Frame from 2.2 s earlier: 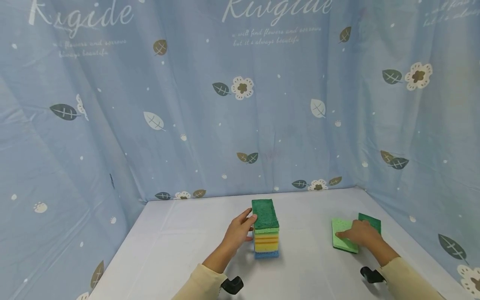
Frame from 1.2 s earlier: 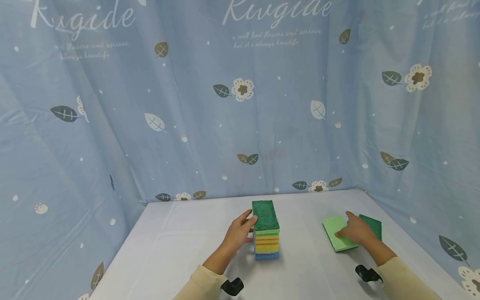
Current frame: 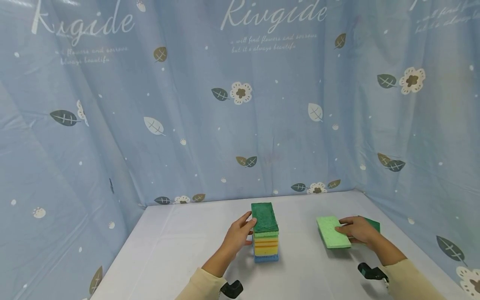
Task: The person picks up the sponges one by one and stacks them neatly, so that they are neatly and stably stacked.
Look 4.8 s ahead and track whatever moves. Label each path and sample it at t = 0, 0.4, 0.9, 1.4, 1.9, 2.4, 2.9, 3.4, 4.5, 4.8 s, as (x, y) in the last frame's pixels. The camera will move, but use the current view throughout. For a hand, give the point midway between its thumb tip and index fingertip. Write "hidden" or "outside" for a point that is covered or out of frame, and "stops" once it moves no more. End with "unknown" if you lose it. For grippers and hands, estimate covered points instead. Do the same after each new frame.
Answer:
sponge with light green top: (333, 232) (326, 227) (320, 222) (312, 218) (303, 216) (294, 214) (288, 212) (280, 212) (266, 211) (265, 210)
right hand: (338, 227) (332, 223) (327, 218) (318, 213) (309, 209) (300, 206) (294, 205) (286, 205) (272, 204) (271, 203)

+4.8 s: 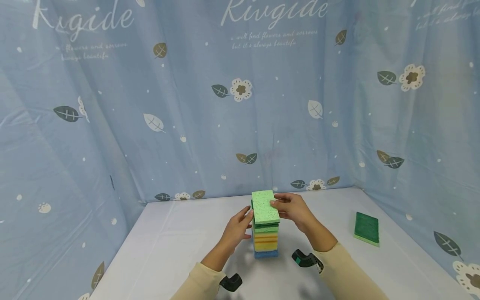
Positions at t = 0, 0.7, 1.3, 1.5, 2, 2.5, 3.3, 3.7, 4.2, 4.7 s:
right hand: (271, 200) (270, 201) (269, 203) (268, 203) (268, 204) (269, 204) (283, 206) (298, 209) (316, 213) (334, 216)

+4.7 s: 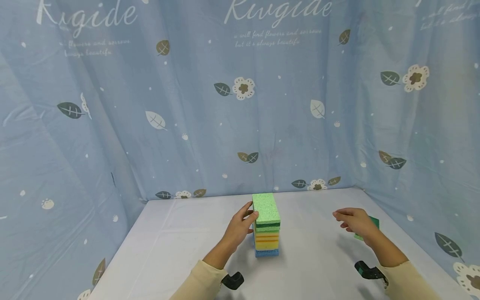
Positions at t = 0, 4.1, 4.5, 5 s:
sponge with dark green top: (372, 224) hidden (366, 226) (360, 227)

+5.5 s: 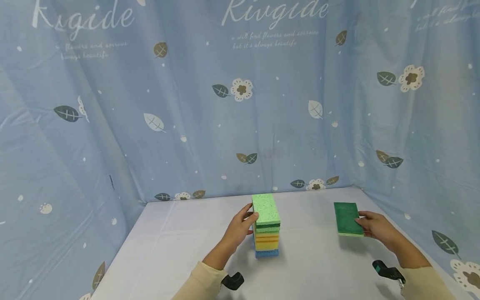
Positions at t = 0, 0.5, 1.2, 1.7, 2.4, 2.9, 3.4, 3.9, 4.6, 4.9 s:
sponge with dark green top: (348, 218) (341, 214) (334, 209) (327, 203) (310, 200) (301, 201) (292, 199) (283, 200) (273, 201) (269, 202)
right hand: (359, 218) (351, 213) (344, 207) (336, 201) (320, 197) (309, 197) (301, 196) (291, 196) (281, 198) (277, 199)

